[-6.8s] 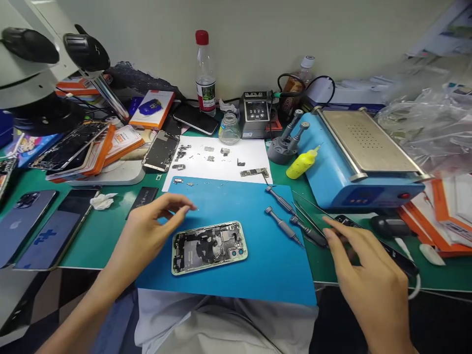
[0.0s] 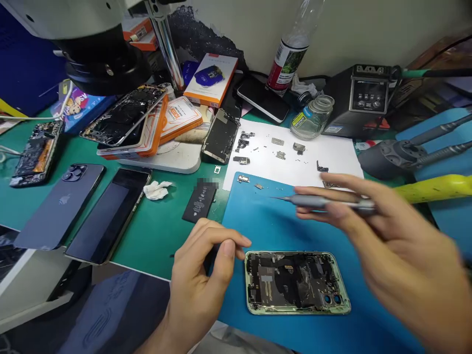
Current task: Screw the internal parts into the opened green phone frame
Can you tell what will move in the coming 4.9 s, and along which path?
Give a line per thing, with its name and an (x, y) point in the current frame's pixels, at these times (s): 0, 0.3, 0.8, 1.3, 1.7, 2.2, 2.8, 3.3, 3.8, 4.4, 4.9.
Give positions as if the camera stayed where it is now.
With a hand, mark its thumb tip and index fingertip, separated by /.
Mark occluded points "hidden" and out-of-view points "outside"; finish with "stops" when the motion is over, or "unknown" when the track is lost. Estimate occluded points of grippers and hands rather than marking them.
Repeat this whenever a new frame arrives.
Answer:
gray precision screwdriver: (324, 203) (292, 198) (363, 262) (380, 271) (377, 274) (381, 274) (380, 278) (376, 277) (367, 273) (367, 273) (364, 271)
left hand: (228, 235)/(249, 248) (225, 236)/(244, 249) (313, 287)/(324, 268) (321, 294)/(343, 278) (323, 299)/(339, 282) (327, 300)/(350, 284) (332, 311)/(359, 293) (334, 314)/(358, 296) (333, 316)/(356, 290) (334, 311)/(346, 290) (331, 312)/(347, 292)
right hand: (317, 200)/(307, 179) (301, 196)/(291, 180) (361, 258)/(371, 202) (379, 269)/(386, 210) (380, 273)/(377, 214) (378, 272)/(386, 216) (379, 281)/(380, 219) (379, 279)/(370, 220) (373, 269)/(363, 219) (368, 268)/(360, 218) (361, 265)/(353, 218)

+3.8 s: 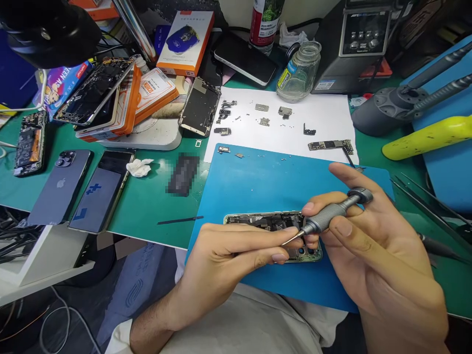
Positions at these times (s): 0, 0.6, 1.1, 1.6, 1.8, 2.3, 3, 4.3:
gray precision screwdriver: (328, 216) (327, 216) (326, 215) (325, 215) (324, 214) (323, 215) (329, 223) (348, 219)
left hand: (291, 254)/(307, 227) (293, 250)/(302, 230) (291, 252)/(304, 232) (290, 251)/(303, 231) (290, 254)/(302, 233) (289, 253)/(302, 233) (294, 261)/(314, 235) (288, 253)/(304, 231)
right hand: (330, 209)/(332, 167) (325, 209)/(329, 166) (321, 209)/(324, 168) (319, 210)/(324, 168) (322, 209)/(326, 169) (321, 208)/(323, 170) (332, 208)/(325, 170) (354, 203)/(353, 170)

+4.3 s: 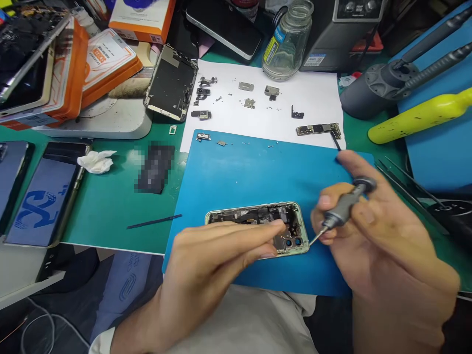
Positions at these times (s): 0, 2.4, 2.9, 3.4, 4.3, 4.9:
gray precision screwdriver: (341, 209) hidden hidden (382, 200) (433, 243) (420, 240)
left hand: (277, 252)/(295, 228) (285, 234)/(298, 215) (286, 230)/(298, 214) (285, 236)/(301, 224) (390, 289)/(434, 297) (386, 286)/(432, 292)

